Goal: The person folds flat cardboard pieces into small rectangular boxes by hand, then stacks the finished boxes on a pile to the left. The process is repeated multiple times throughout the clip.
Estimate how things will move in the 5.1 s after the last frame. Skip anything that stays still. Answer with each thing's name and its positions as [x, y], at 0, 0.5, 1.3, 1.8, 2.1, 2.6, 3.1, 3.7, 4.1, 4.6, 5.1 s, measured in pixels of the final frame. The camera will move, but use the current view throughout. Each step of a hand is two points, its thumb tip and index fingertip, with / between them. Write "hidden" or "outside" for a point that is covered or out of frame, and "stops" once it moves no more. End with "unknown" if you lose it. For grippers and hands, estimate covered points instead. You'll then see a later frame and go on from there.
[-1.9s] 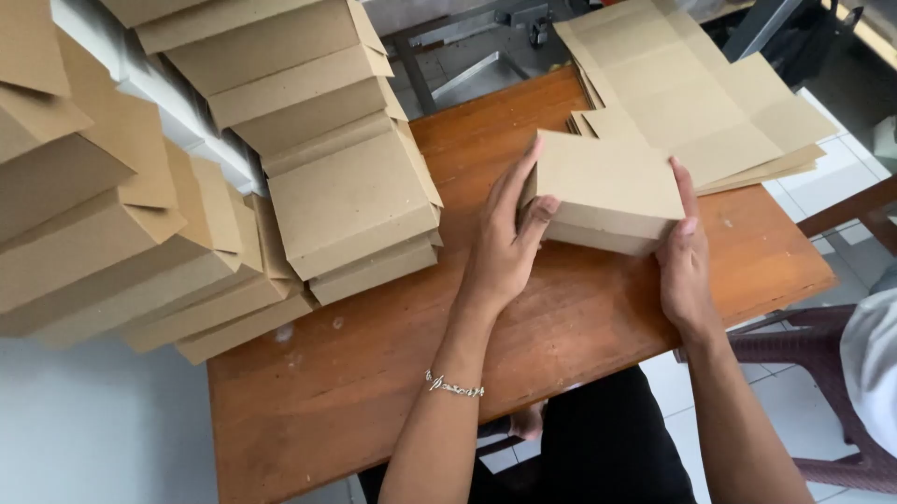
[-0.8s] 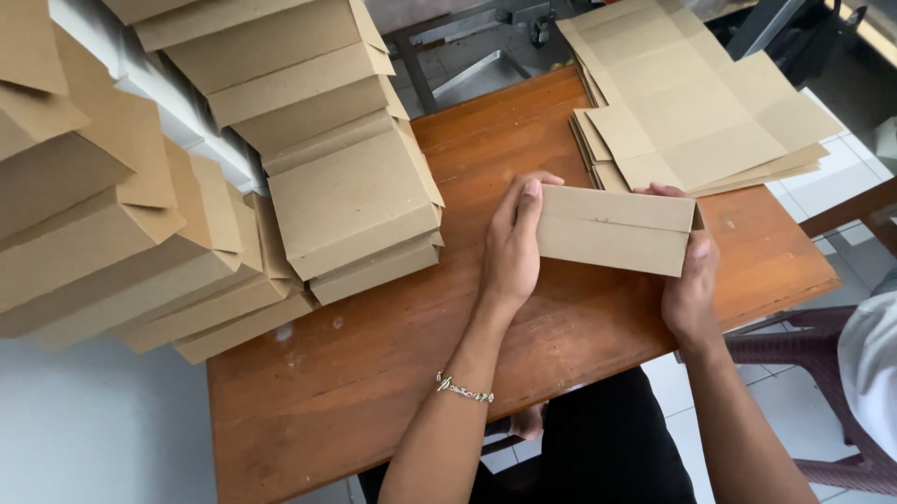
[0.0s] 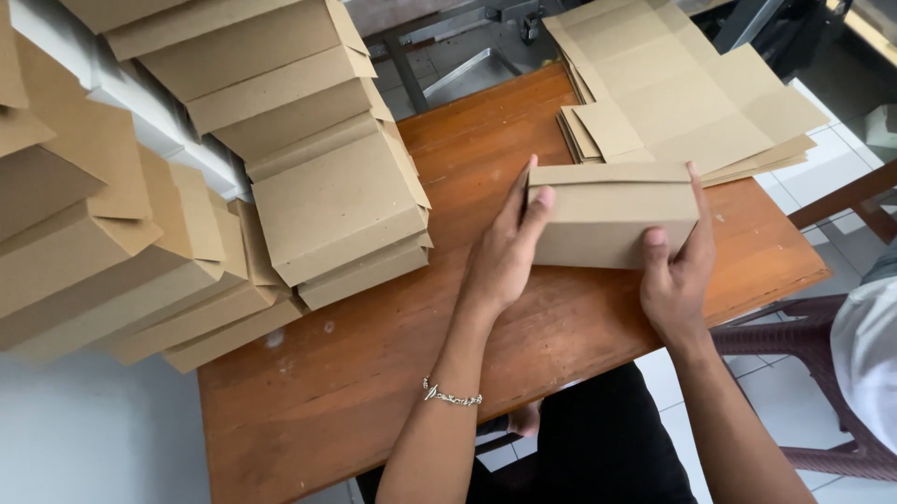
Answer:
folded brown cardboard box: [611, 213] [630, 214] [623, 220] [614, 226] [607, 228] [567, 203] [546, 201] stops
left hand: [556, 186]/[536, 152] [585, 202]/[542, 145] [577, 205]/[564, 163] [544, 197]/[553, 167] [542, 201]/[549, 173] [528, 197]/[530, 166] [544, 220]/[540, 191] [511, 244]/[523, 192] [500, 250]/[467, 189] [496, 255]/[482, 250] [493, 256]/[481, 256]
right hand: [657, 232]/[695, 166] [683, 214]/[705, 162] [699, 226]/[699, 173] [697, 228]/[675, 178] [669, 232]/[682, 183] [593, 250]/[617, 205] [572, 260]/[573, 211] [587, 244]/[582, 204] [591, 239]/[588, 202] [594, 239]/[605, 205] [595, 236]/[595, 221]

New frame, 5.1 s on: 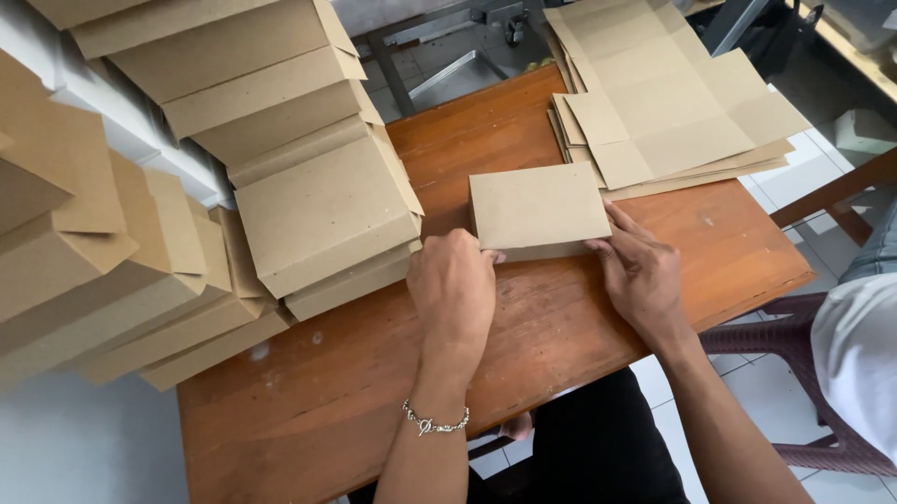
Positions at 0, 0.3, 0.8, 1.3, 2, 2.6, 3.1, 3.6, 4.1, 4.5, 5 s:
folded brown cardboard box: [540, 210] [544, 209] [555, 206] [577, 195] [620, 183] [366, 132] [317, 158] [302, 164] stops
flat brown cardboard box blank: [659, 88] [659, 88] [659, 88] [659, 88] [659, 88] [659, 88] [659, 88] [659, 88] [659, 88] [657, 88] [637, 99]
left hand: [487, 261]/[474, 262] [491, 260]/[479, 264] [523, 224]/[495, 282] [529, 214]/[517, 251] [489, 190]/[503, 201] [502, 201]/[527, 221] [527, 226]/[536, 229] stops
right hand: [588, 240]/[588, 225] [601, 240]/[595, 237] [635, 226]/[630, 271] [651, 230]/[636, 218] [686, 223]/[707, 175] [444, 130]/[428, 80] [367, 146]/[382, 125] [388, 139]/[403, 123] [605, 199]/[611, 162] [640, 184]/[627, 168] [639, 172]/[647, 170]

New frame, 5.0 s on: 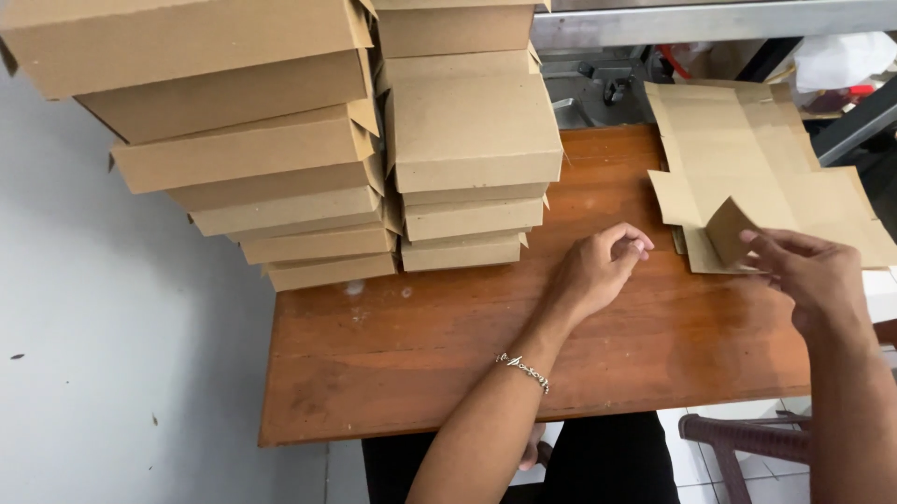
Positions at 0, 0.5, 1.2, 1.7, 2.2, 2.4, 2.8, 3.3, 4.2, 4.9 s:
flat brown cardboard box blank: [750, 175] [724, 203] [689, 240] [688, 244] [632, 220] [627, 216] [632, 200] [623, 173] [616, 173] [612, 172]
left hand: [638, 244]/[647, 253] [632, 235]/[649, 239] [614, 247]/[591, 210] [615, 294]/[611, 235] [609, 298]/[585, 265] [625, 282]/[594, 247] [616, 245]/[613, 215] [609, 214]/[602, 185] [613, 246]/[610, 227] [600, 249]/[615, 208]

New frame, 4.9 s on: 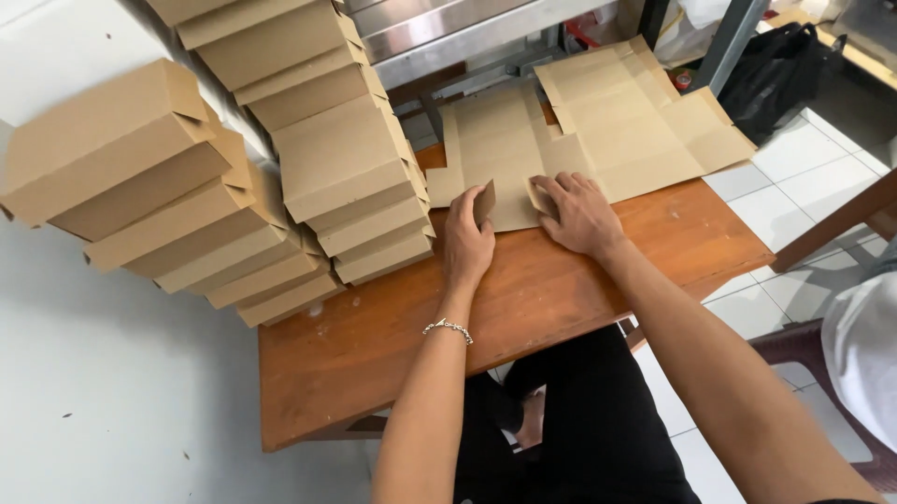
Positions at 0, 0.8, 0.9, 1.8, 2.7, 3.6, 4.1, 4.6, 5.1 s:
flat brown cardboard box blank: [502, 154] [503, 151] [502, 157] [512, 170] [507, 166] [511, 188] [507, 213] stops
left hand: [483, 219]/[482, 183] [478, 221]/[470, 186] [480, 220]/[473, 185] [487, 230]/[478, 221] [498, 246]/[476, 210] [469, 285]/[444, 254] [466, 311]/[447, 289] [464, 308]/[443, 290] [505, 330]/[498, 303]
right hand: [536, 214]/[532, 178] [554, 200]/[548, 169] [553, 199]/[548, 166] [556, 231]/[566, 212] [555, 233]/[555, 206] [590, 250]/[602, 226] [613, 276]/[613, 265] [604, 292]/[623, 266] [553, 322]/[550, 288]

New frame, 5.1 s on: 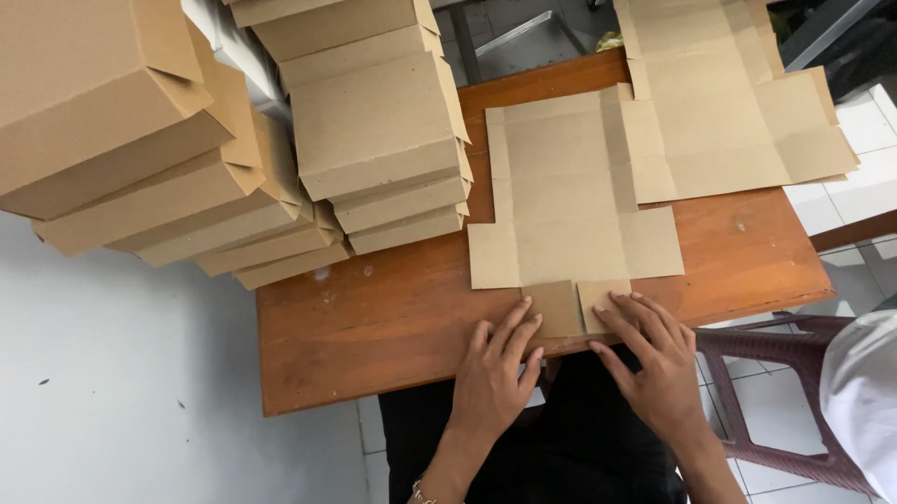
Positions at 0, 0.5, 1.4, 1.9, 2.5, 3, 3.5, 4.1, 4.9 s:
flat brown cardboard box blank: [566, 207] [566, 217] [563, 222] [566, 229] [567, 234] [569, 235] [562, 235] [554, 232] [548, 233]
left hand: [540, 350]/[537, 318] [551, 359]/[549, 320] [539, 298]/[558, 275] [516, 316]/[522, 297] [523, 327]/[490, 295] [485, 338]/[475, 280] [493, 332]/[508, 276] stops
right hand: [592, 345]/[597, 310] [619, 341]/[601, 321] [618, 294]/[609, 276] [652, 322]/[639, 296] [648, 345]/[682, 296] [667, 346]/[674, 300] [646, 337]/[649, 311] [655, 324]/[669, 295] [647, 313]/[641, 280]

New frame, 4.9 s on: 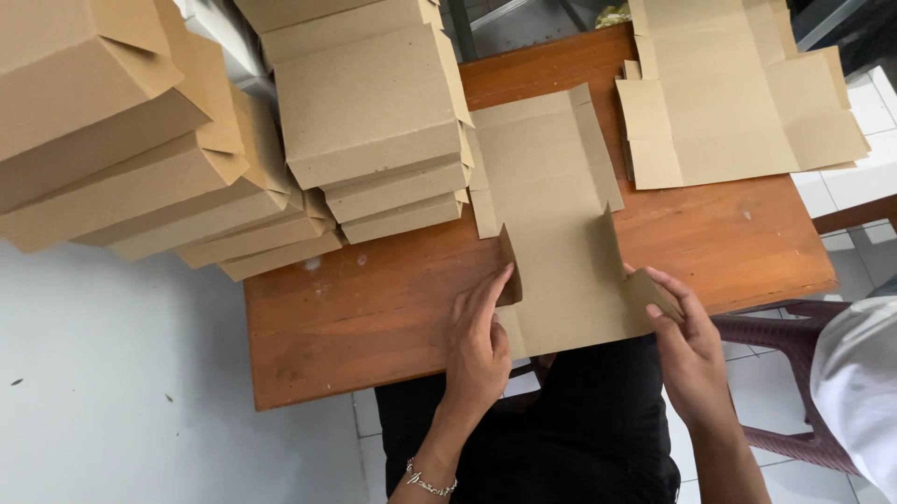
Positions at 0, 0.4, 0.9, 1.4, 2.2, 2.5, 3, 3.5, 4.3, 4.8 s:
flat brown cardboard box blank: [552, 224] [550, 221] [547, 210] [541, 195] [542, 187] [554, 210] [566, 196] [563, 194] [562, 185] [566, 186]
left hand: [488, 326]/[508, 270] [490, 303]/[502, 259] [483, 288]/[458, 246] [508, 264]/[470, 225] [510, 252]/[483, 205] [511, 287]/[499, 212] [513, 307]/[484, 219] [525, 286]/[504, 221] [533, 265]/[495, 209] [533, 268]/[494, 213]
right hand: [653, 308]/[648, 273] [665, 259]/[647, 246] [633, 247]/[637, 212] [623, 236]/[626, 208] [610, 229]/[620, 204] [627, 254]/[627, 222] [632, 263]/[633, 212] [628, 266]/[629, 200] [626, 261]/[627, 198] [622, 255]/[638, 203]

